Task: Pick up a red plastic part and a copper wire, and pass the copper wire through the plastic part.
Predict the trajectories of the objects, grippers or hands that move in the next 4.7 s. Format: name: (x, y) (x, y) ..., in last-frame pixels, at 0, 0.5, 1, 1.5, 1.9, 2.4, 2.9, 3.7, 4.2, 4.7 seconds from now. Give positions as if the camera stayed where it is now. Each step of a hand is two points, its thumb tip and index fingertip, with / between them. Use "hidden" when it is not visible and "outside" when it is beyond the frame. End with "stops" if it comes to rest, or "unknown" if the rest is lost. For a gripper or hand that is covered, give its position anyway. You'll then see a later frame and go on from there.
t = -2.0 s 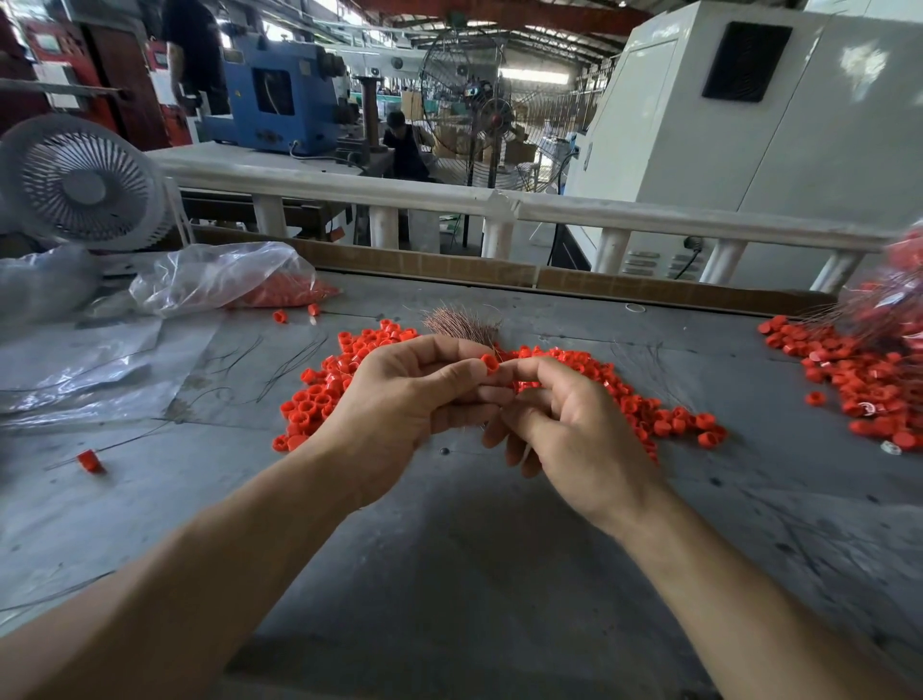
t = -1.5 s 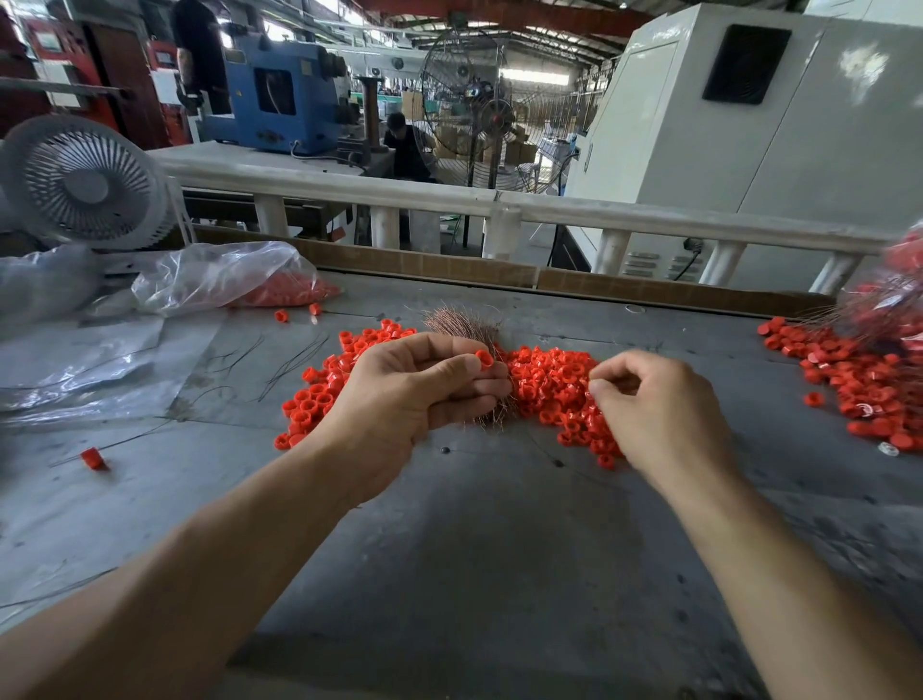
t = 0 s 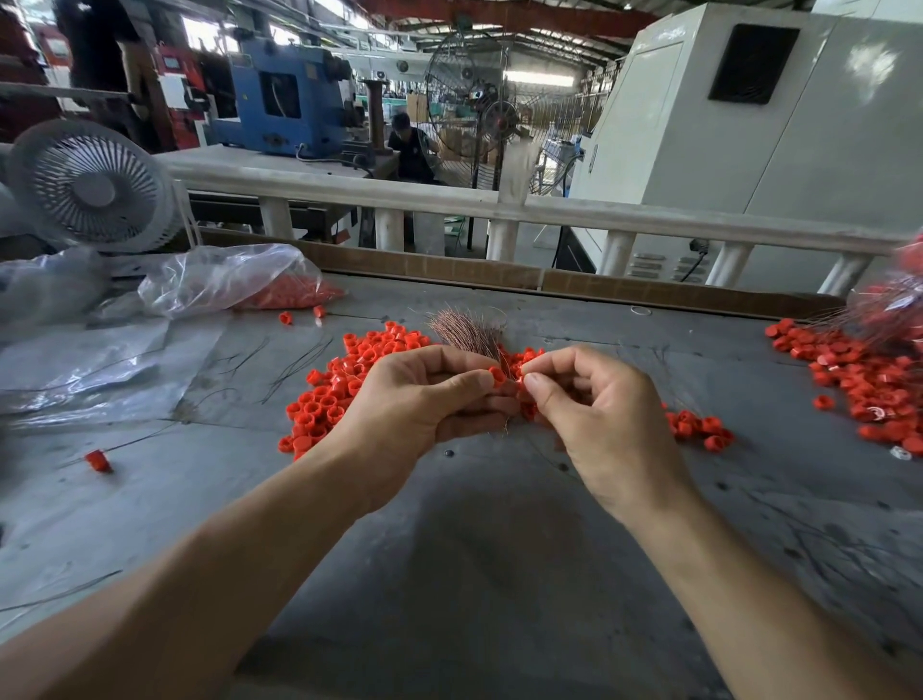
thin copper wire: (505, 416) (505, 416) (506, 418) hidden hidden hidden hidden (482, 383) (481, 362) (474, 369)
left hand: (489, 380)/(495, 372) (489, 380)/(495, 373) (495, 382)/(502, 377) (496, 380)/(503, 377) (490, 381)/(497, 386) (483, 379)/(501, 385) (488, 374)/(500, 390) (483, 369)/(494, 383) (482, 366)/(488, 375) (460, 353)/(471, 364)
right hand: (528, 376)/(520, 375) (521, 380)/(517, 376) (515, 376)/(515, 369) (509, 385)/(504, 377) (492, 395)/(500, 377) (510, 388)/(514, 384) (498, 385)/(504, 379) (497, 387)/(492, 362) (494, 385)/(486, 360) (494, 400)/(487, 382)

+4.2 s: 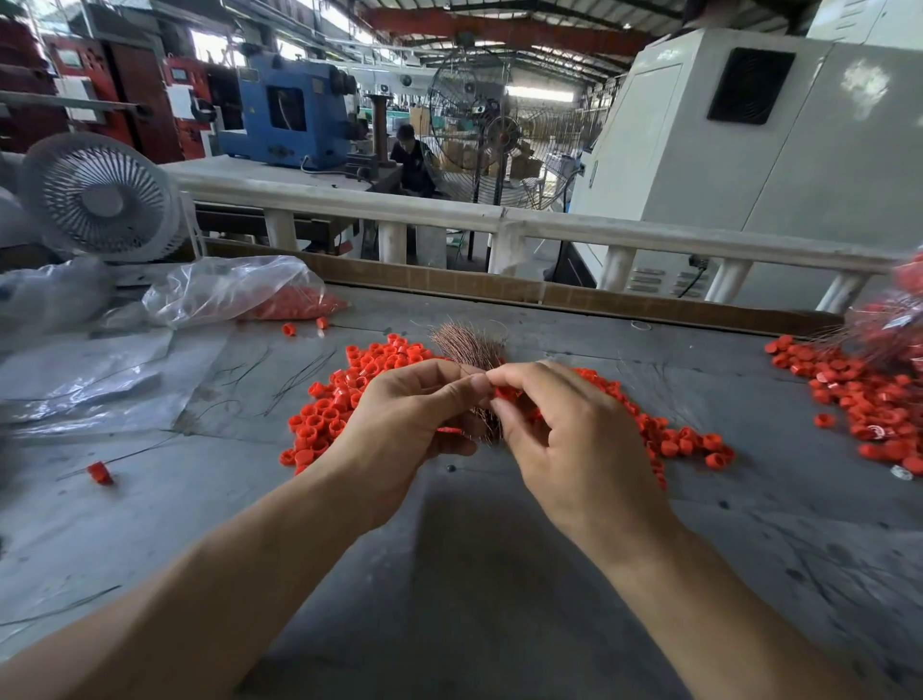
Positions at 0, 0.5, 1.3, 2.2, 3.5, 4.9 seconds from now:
thin copper wire: (485, 378) (477, 384) (537, 370) hidden hidden hidden
thin copper wire: hidden hidden hidden hidden (483, 425) (524, 401)
left hand: (486, 382)/(491, 390) (464, 369)/(475, 379) (441, 352)/(448, 362) (444, 382)/(457, 380) (485, 391)/(473, 423) (416, 400)/(420, 401)
right hand: (497, 401)/(489, 376) (497, 415)/(490, 398) (555, 386)/(552, 379) (656, 400)/(661, 399) (466, 439)/(492, 468) (539, 404)/(514, 391)

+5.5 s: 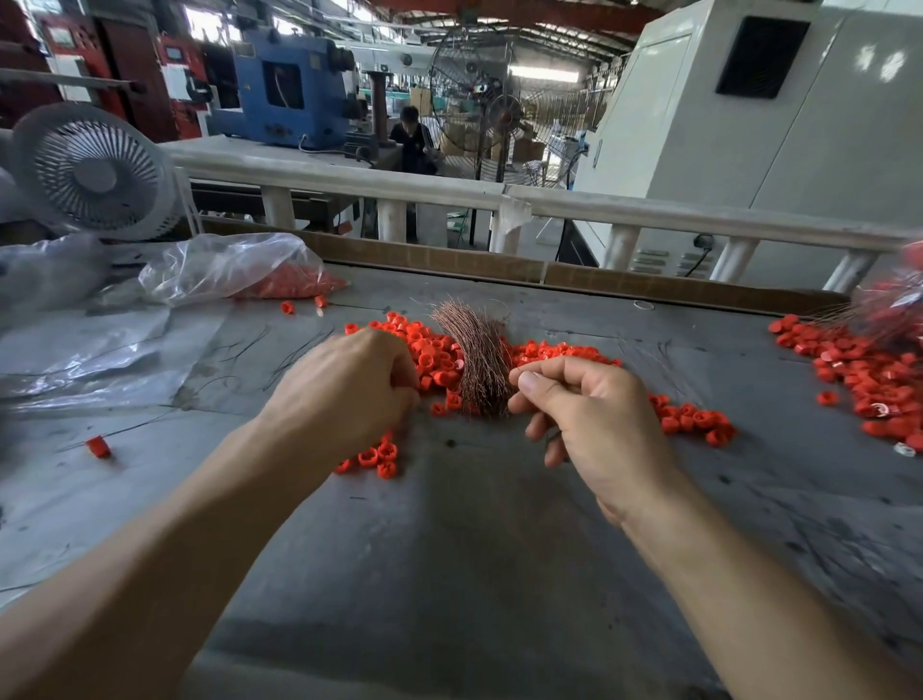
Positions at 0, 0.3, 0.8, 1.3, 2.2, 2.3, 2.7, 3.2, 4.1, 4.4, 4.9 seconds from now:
red plastic cap: hidden (469, 347) (498, 359) (500, 357) (493, 353) (498, 353) (503, 350) (502, 353) (508, 356) (505, 356) (499, 354)
thin copper wire: (516, 378) (515, 366) (541, 433) (545, 439) (504, 369) (507, 368) (507, 366) (508, 378) (516, 370) stops
left hand: (410, 391)/(410, 389) (471, 367)/(481, 334) (488, 383)/(503, 351) (498, 377)/(509, 347) (498, 378)/(495, 347) (497, 378)/(498, 347) (492, 371)/(499, 349) (497, 375)/(503, 354) (486, 365)/(506, 345) stops
right hand: (525, 380)/(511, 383) (522, 364)/(514, 360) (516, 364)/(512, 363) (515, 363)/(511, 365) (505, 367)/(505, 374) (510, 365)/(510, 371) (508, 364)/(510, 374) (518, 364)/(516, 382) (518, 362)/(520, 370) (520, 361)/(518, 365) (526, 365)/(514, 372)

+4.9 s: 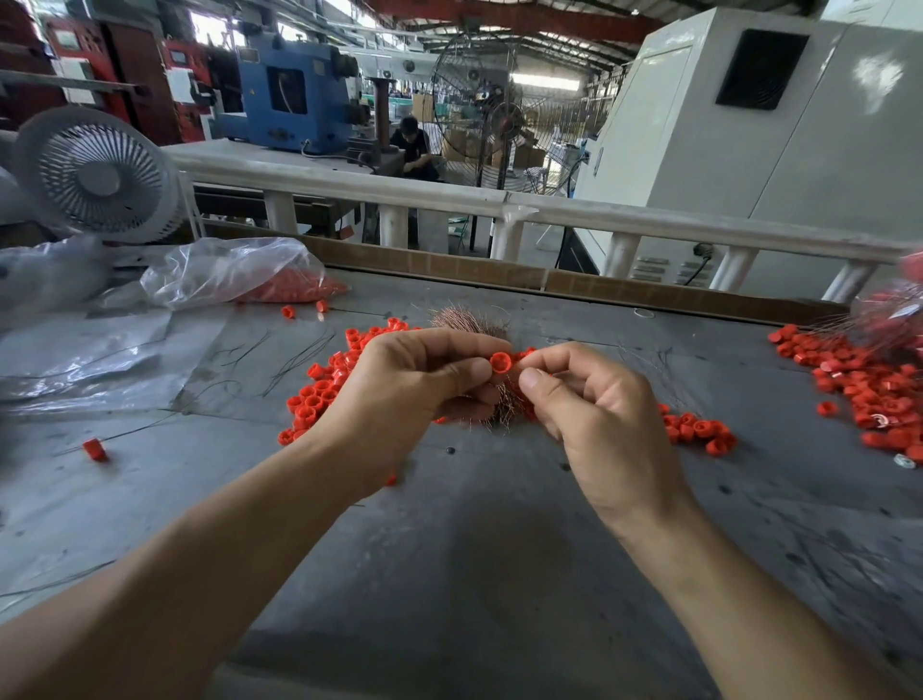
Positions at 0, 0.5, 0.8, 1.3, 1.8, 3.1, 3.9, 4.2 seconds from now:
thin copper wire: (515, 375) (520, 393) (515, 404) (508, 407) (509, 403) (509, 415) hidden hidden
left hand: (481, 371)/(507, 355) (489, 361)/(508, 349) (490, 361)/(504, 356) (491, 366)/(498, 359) (493, 365)/(500, 362) (505, 375)/(514, 367) (505, 366)/(516, 370) (502, 362)/(515, 366)
right hand: (528, 374)/(515, 380) (531, 386)/(507, 366) (520, 394)/(496, 381) (572, 420)/(570, 410) (564, 433)/(568, 438) (515, 376)/(519, 366) stops

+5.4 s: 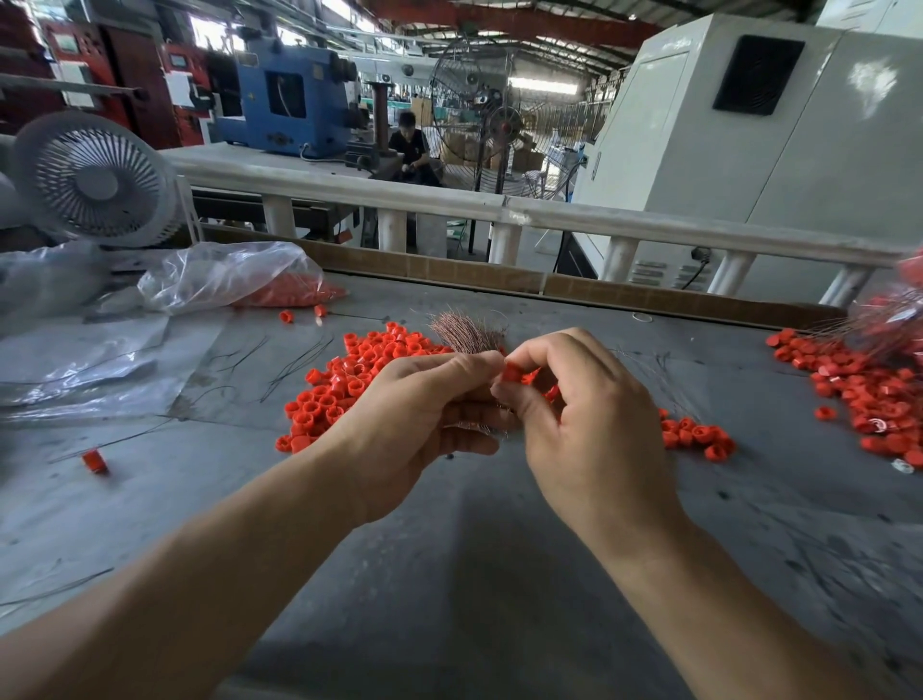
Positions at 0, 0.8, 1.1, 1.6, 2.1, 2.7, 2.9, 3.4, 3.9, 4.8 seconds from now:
red plastic cap: (511, 374) (498, 374) (497, 368) (504, 368) (496, 377) (651, 370) hidden hidden hidden hidden
thin copper wire: hidden hidden (477, 329) (466, 310) (434, 296) (631, 348) hidden hidden hidden hidden
left hand: (502, 361)/(516, 382) (479, 358)/(510, 389) (480, 350)/(500, 374) (485, 358)/(490, 363) (486, 367)/(485, 368) (463, 360)/(471, 369) (455, 365)/(466, 371) (457, 385)/(463, 380) (460, 388)/(465, 387) (504, 386)/(508, 380)
right hand: (503, 382)/(514, 375) (495, 377)/(502, 369) (503, 382)/(504, 361) (494, 379)/(500, 351) (493, 385)/(493, 366) (650, 377)/(644, 364) (681, 406)/(673, 397) (620, 392)/(618, 387) (519, 400)/(522, 399) (526, 369)/(505, 343)

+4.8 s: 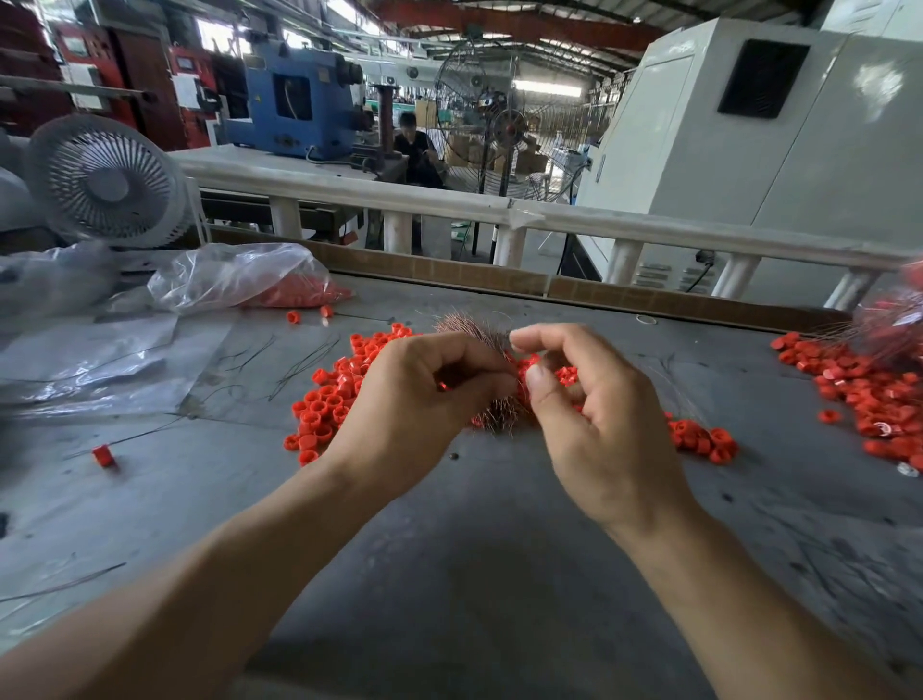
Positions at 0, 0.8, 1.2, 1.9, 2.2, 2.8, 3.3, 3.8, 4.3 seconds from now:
thin copper wire: (519, 368) (549, 363) (540, 369) (503, 393) (504, 394) (516, 397) (521, 407) (514, 394) (500, 386)
left hand: (510, 387)/(514, 381) (437, 382)/(435, 390) (418, 408)/(416, 398) (486, 380)/(498, 365) (478, 385)/(483, 380) (328, 336)/(335, 362) (332, 341)/(345, 352) (492, 415)/(457, 402) (495, 383)/(486, 402)
right hand: (531, 370)/(511, 344) (561, 366)/(550, 372) (546, 366)/(547, 387) (510, 398)/(508, 412) (511, 395)/(510, 412) (524, 394)/(522, 418) (529, 402)/(528, 428) (522, 393)/(521, 402) (493, 396)/(490, 387)

